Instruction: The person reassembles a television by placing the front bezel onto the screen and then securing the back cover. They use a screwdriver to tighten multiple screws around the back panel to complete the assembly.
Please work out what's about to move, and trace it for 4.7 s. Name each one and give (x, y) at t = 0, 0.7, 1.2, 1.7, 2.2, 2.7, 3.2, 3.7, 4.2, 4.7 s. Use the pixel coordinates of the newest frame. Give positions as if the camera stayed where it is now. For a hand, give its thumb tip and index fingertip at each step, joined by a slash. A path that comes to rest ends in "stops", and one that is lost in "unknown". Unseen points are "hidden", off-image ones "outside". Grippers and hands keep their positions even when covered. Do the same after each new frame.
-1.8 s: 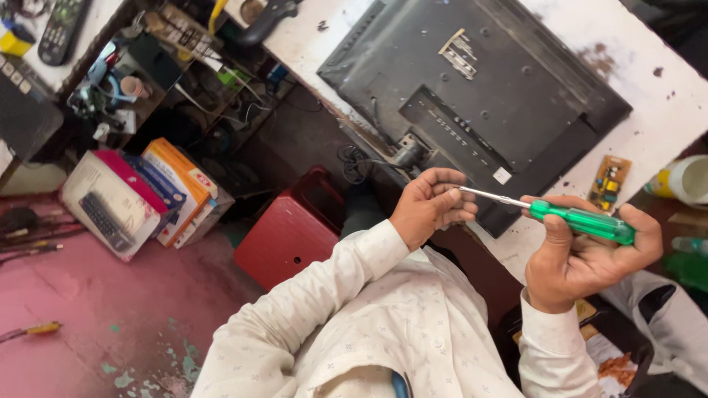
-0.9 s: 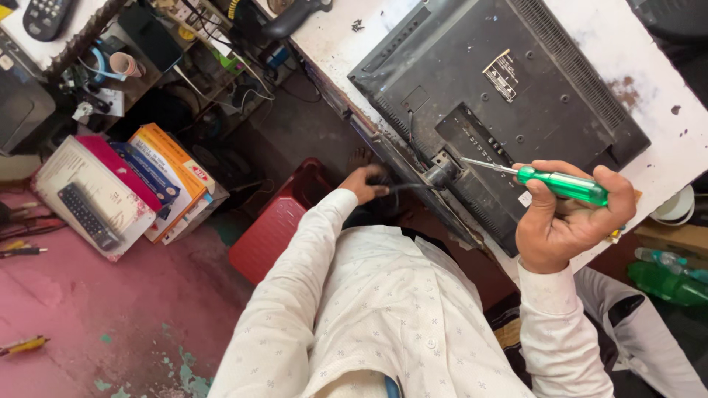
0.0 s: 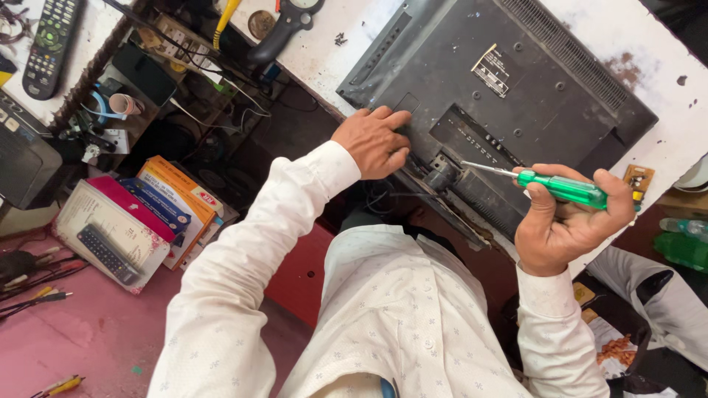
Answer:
green-handled screwdriver: (535, 180) (530, 189) (431, 161) (420, 159) (419, 161) (422, 163) (428, 164) stops
left hand: (404, 154)/(404, 148) (420, 139)/(429, 130) (424, 139)/(428, 129) (424, 138)/(429, 130) (421, 139)/(425, 124) (348, 72)/(342, 65) (354, 43)/(349, 44) (355, 45)/(351, 41) (374, 73)/(375, 71) (395, 111)/(397, 107)
right hand: (532, 181)/(594, 180) (522, 187)/(581, 184) (425, 164)/(442, 151) (411, 159)/(421, 145) (414, 164)/(431, 161) (420, 171)/(440, 173) (414, 172)/(440, 181) (425, 172)/(444, 174) (419, 167)/(444, 170) (420, 168)/(437, 170)

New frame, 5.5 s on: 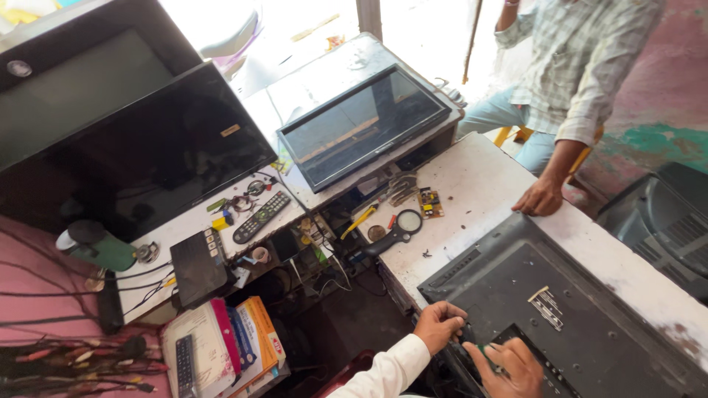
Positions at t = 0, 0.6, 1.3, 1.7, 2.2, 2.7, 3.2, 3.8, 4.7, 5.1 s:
green-handled screwdriver: (483, 350) (485, 345) (487, 344) (481, 345) (469, 345) (476, 345) outside outside outside outside
left hand: (461, 320)/(463, 317) (454, 318)/(456, 315) (452, 318)/(455, 316) (453, 319)/(454, 316) (453, 320)/(455, 316) (458, 316)/(460, 314) (513, 377)/(520, 375) outside outside outside
right hand: (467, 349)/(486, 353) (467, 344)/(482, 353) (468, 345)/(483, 348) (467, 346)/(482, 348) (470, 349)/(481, 351) (467, 336)/(485, 332) outside outside outside outside

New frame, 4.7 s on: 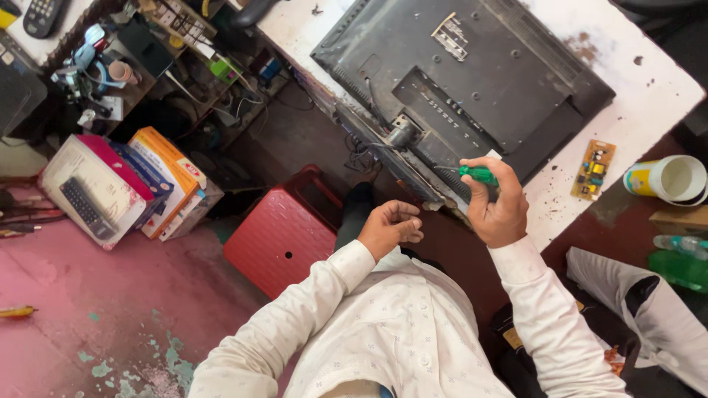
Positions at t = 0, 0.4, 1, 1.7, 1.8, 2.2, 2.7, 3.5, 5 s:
green-handled screwdriver: (469, 171) (449, 162) (443, 161) (446, 164) (448, 170) (446, 170) (448, 174) (460, 182) (441, 167)
left hand: (416, 223)/(417, 214) (414, 215)/(415, 207) (385, 200)/(388, 191) (314, 51)/(310, 46) (318, 40)/(312, 35) (320, 30)/(313, 28) (312, 30)/(306, 29) (358, 94)/(353, 88) (357, 146)/(355, 141)
right hand: (466, 174)/(483, 160) (446, 165)/(457, 150) (448, 172)/(451, 147) (441, 173)/(461, 181) (439, 174)/(463, 185) (437, 176)/(464, 185) (434, 184)/(455, 188) (438, 179)/(465, 190) (430, 156)/(453, 166)

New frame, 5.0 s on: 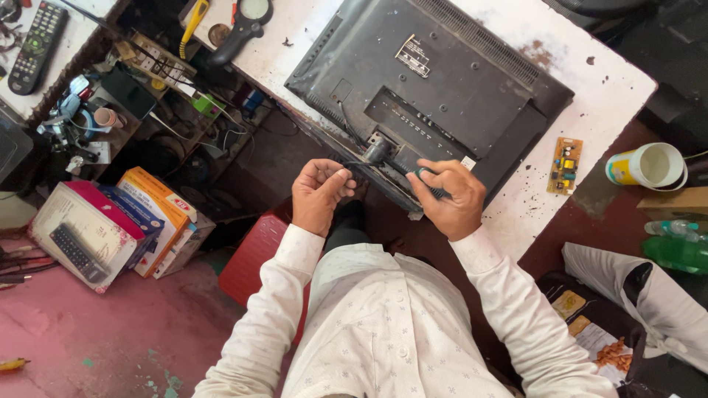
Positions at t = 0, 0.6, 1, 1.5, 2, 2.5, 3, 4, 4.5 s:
green-handled screwdriver: (423, 182) (424, 178) (427, 185) (532, 227) (552, 270) (539, 264) (509, 234) (496, 239) (493, 246)
left hand: (342, 172)/(339, 168) (349, 173)/(346, 169) (368, 180)/(367, 175) (430, 209)/(433, 202) (463, 242)/(464, 238) (455, 253)/(453, 237) (436, 251)/(434, 239) (298, 98)/(295, 99) (288, 62)/(283, 53)
right hand: (411, 173)/(434, 180) (415, 179)/(435, 184) (414, 183)/(435, 181) (536, 223)/(602, 223) (551, 264)/(616, 273) (536, 266)/(581, 266) (500, 232)/(526, 228) (505, 246)/(520, 250) (498, 242)/(513, 244)

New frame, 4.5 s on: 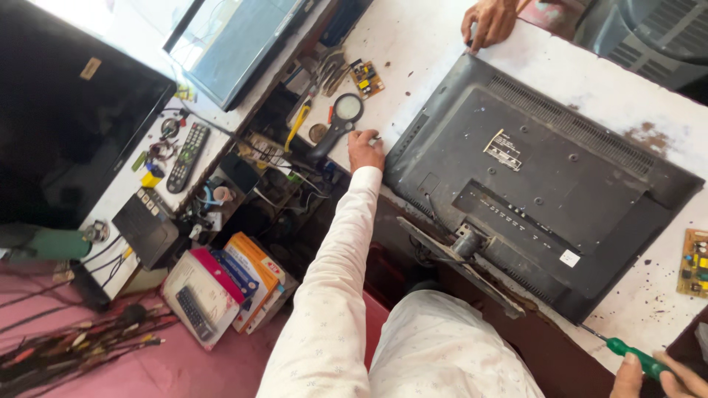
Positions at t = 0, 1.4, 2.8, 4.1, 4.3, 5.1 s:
green-handled screwdriver: (619, 347) (635, 341) (655, 374) (646, 359) (644, 360) outside
left hand: (380, 142)/(377, 135) (536, 243)/(535, 240) (574, 307)/(576, 305) (567, 296)/(570, 295) (567, 299)/(570, 297) (605, 301)/(613, 300)
right hand: (627, 343)/(649, 349) (625, 346)/(647, 365) (651, 375)/outside (644, 362)/(669, 382) (644, 357)/(672, 386) outside

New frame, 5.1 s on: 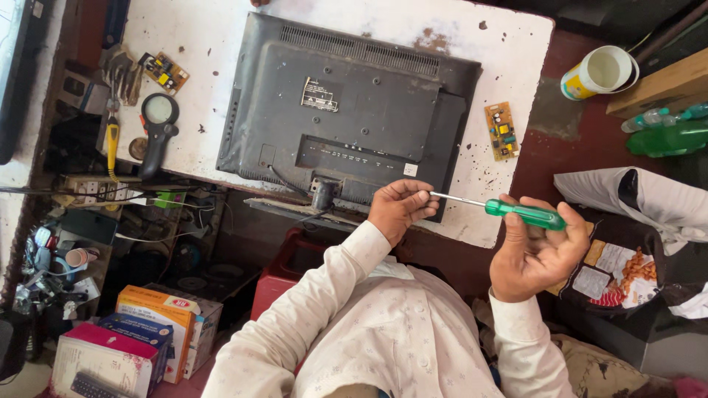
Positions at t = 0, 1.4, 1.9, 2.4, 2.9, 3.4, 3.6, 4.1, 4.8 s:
green-handled screwdriver: (499, 208) (493, 149) (482, 148) (482, 134) (478, 142) (475, 150) (476, 154) (481, 149) (457, 145)
left hand: (422, 193)/(427, 189) (381, 181)/(383, 173) (351, 179)/(353, 170) (199, 158)/(197, 157) (200, 132)/(195, 133) (192, 125)/(189, 131) (203, 122)/(201, 129) (291, 149)/(292, 152) (325, 162)/(328, 164)
right hand: (513, 213)/(561, 208) (489, 150)/(515, 135) (503, 144)/(514, 140) (487, 156)/(494, 155) (500, 144)/(511, 152) (497, 149)/(506, 165) (493, 152)/(508, 164) (488, 135)/(502, 136) (470, 141)/(486, 154)

